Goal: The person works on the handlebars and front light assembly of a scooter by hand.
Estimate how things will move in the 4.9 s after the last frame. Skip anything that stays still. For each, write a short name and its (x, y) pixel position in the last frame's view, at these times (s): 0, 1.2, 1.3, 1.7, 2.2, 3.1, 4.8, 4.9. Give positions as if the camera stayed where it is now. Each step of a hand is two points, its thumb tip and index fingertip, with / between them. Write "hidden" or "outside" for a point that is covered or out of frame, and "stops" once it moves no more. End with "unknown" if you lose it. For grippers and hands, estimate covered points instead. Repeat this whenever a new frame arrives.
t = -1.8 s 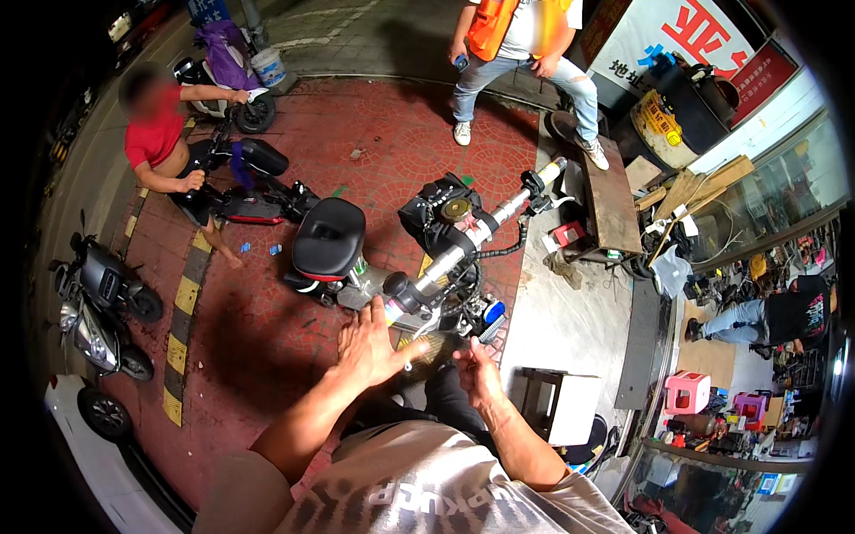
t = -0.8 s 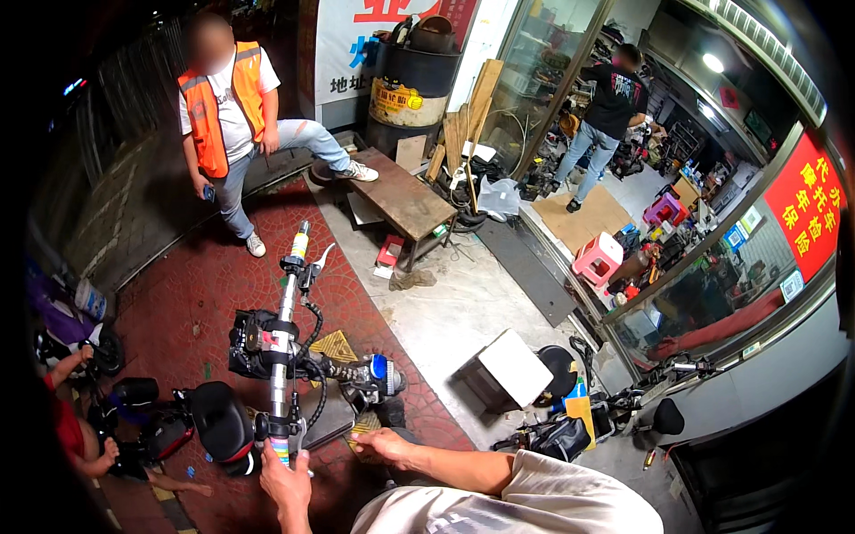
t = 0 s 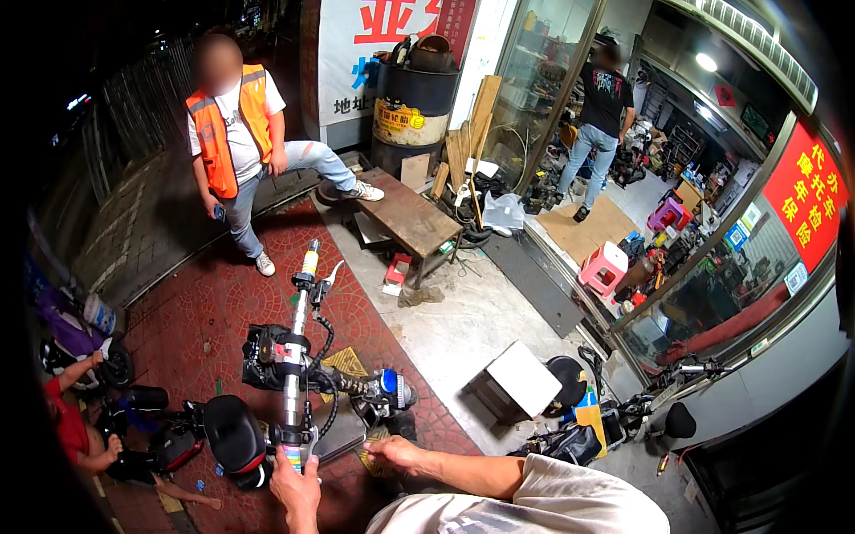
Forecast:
small metal hex key: (365, 445) (373, 456) (376, 453) (379, 454) (379, 456) hidden hidden hidden
left hand: (314, 460)/(277, 446) (312, 454)/(279, 442) (328, 459)/(280, 442) (334, 463)/(279, 443) (320, 456)/(282, 445) (323, 452)/(294, 442) (292, 472)/(261, 447) (294, 476)/(261, 447)
right hand: (363, 445)/(373, 460) (372, 448)/(378, 462) (376, 446)/(381, 460) (381, 447)/(385, 461) (379, 450)/(385, 463) (393, 445)/(398, 458) (375, 482)/(391, 487) (374, 483)/(389, 489)

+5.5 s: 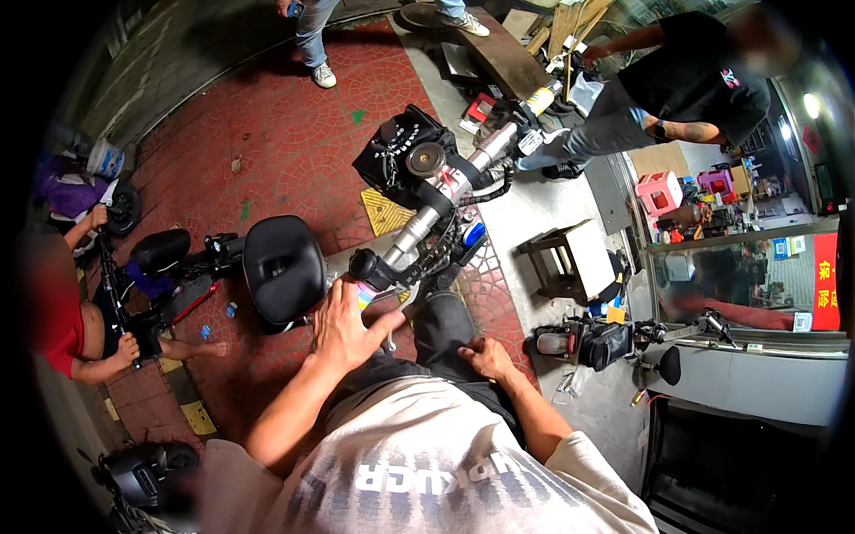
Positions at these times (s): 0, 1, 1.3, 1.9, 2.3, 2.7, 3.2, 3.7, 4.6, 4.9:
small metal hex key: hidden hidden (410, 299) (395, 286) (393, 285) (394, 285) (394, 284) (444, 294) (438, 321) (437, 331)
left hand: (392, 314)/(359, 281) (382, 319)/(355, 285) (391, 323)/(353, 278) (390, 333)/(344, 274) (389, 331)/(345, 274) (390, 332)/(346, 274) (390, 330)/(346, 276) (379, 310)/(355, 282) (390, 319)/(349, 280) (389, 324)/(350, 278)
right hand: (462, 350)/(470, 352) (461, 353)/(457, 355) (413, 304)/(414, 305) (387, 292)/(387, 288) (387, 290)/(387, 289) (388, 289)/(390, 292) (389, 288)/(393, 293) (453, 302)/(451, 300) (453, 329)/(443, 321) (444, 339)/(440, 332)

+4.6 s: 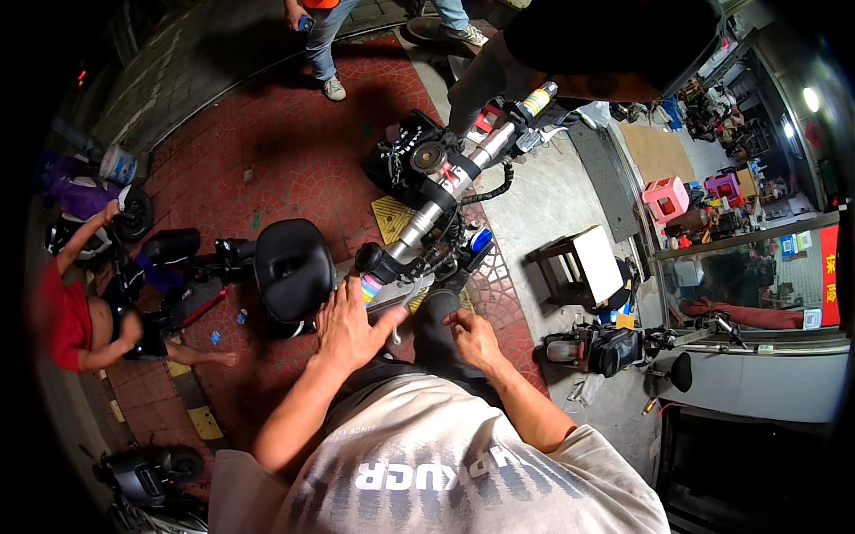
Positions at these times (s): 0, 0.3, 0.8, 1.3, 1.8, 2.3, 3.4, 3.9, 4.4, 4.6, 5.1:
small metal hex key: (445, 320) (443, 331) (443, 327) (453, 265) (442, 238) (440, 246) (430, 228) (431, 238) (437, 241) (433, 238) (427, 242)
right hand: (459, 328)/(449, 321) (450, 338)/(446, 332) (448, 330)/(447, 331) (457, 267)/(457, 267) (444, 244)/(451, 248) (442, 251)/(453, 253) (433, 251)/(445, 244) (435, 250)/(449, 249) (441, 251)/(452, 254) (440, 250)/(451, 252) (444, 258)/(429, 250)

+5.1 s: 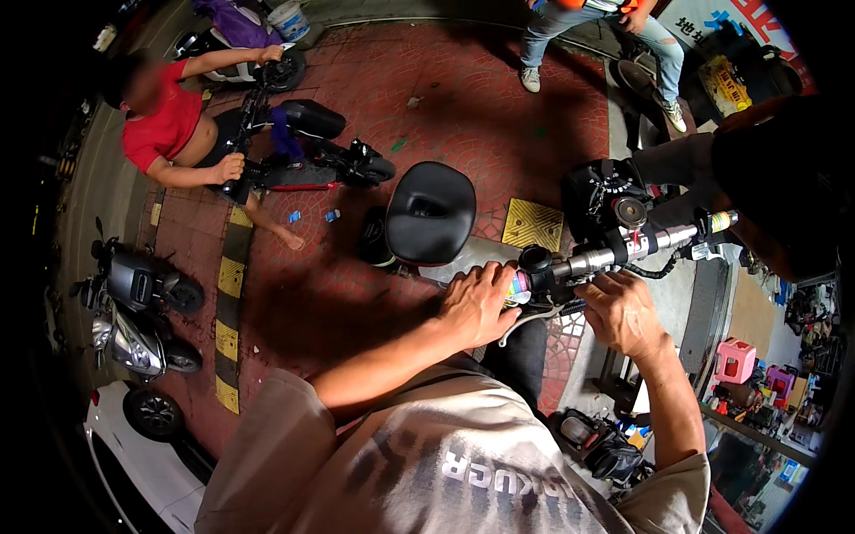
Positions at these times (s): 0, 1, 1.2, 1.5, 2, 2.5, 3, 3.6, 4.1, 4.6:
small metal hex key: (588, 280) (592, 280) (580, 294) (581, 298) (591, 291) (586, 303) (589, 299) (587, 302) (584, 303) (583, 311)
right hand: (592, 303)/(586, 288) (591, 284)/(584, 291) (584, 292)/(587, 292) (609, 295)/(592, 290) (591, 287)/(595, 295) (609, 283)/(599, 296) (596, 296)/(598, 298) (609, 287)/(599, 298) (615, 291)/(597, 298) (592, 312)/(592, 313)

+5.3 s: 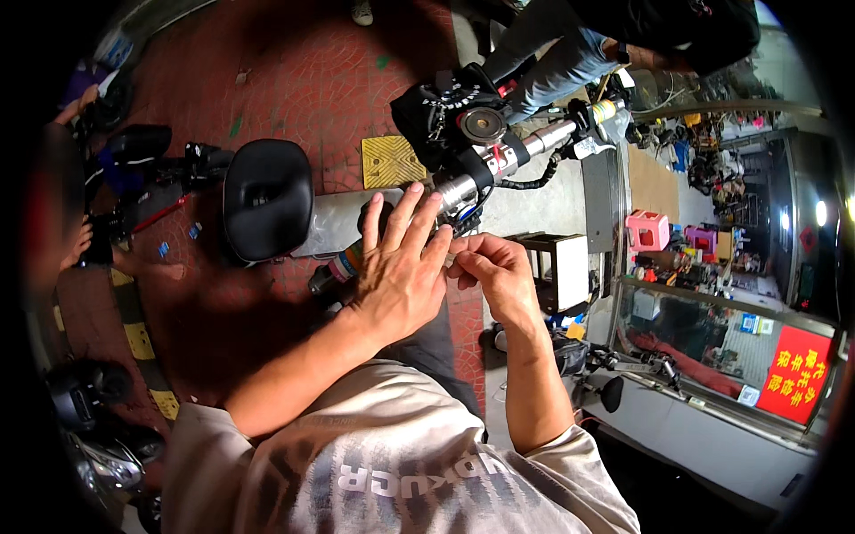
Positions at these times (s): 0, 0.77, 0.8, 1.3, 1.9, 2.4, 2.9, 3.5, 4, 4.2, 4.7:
small metal hex key: (452, 259) (433, 280) (434, 281) (425, 277) (436, 272) (424, 279) (392, 282) (387, 281) (385, 280) (386, 283) (387, 291)
left hand: (436, 268)/(445, 229) (424, 312)/(435, 269) (426, 314)/(437, 271) (425, 322)/(429, 273) (368, 295)/(351, 237) (377, 304)/(347, 231) (370, 301)/(349, 231) stops
right hand: (462, 252)/(451, 246) (437, 288)/(430, 269) (437, 289)/(430, 270) (428, 287)/(425, 267) (441, 276)/(437, 265) (430, 284)/(426, 275) (398, 286)/(394, 277) stops

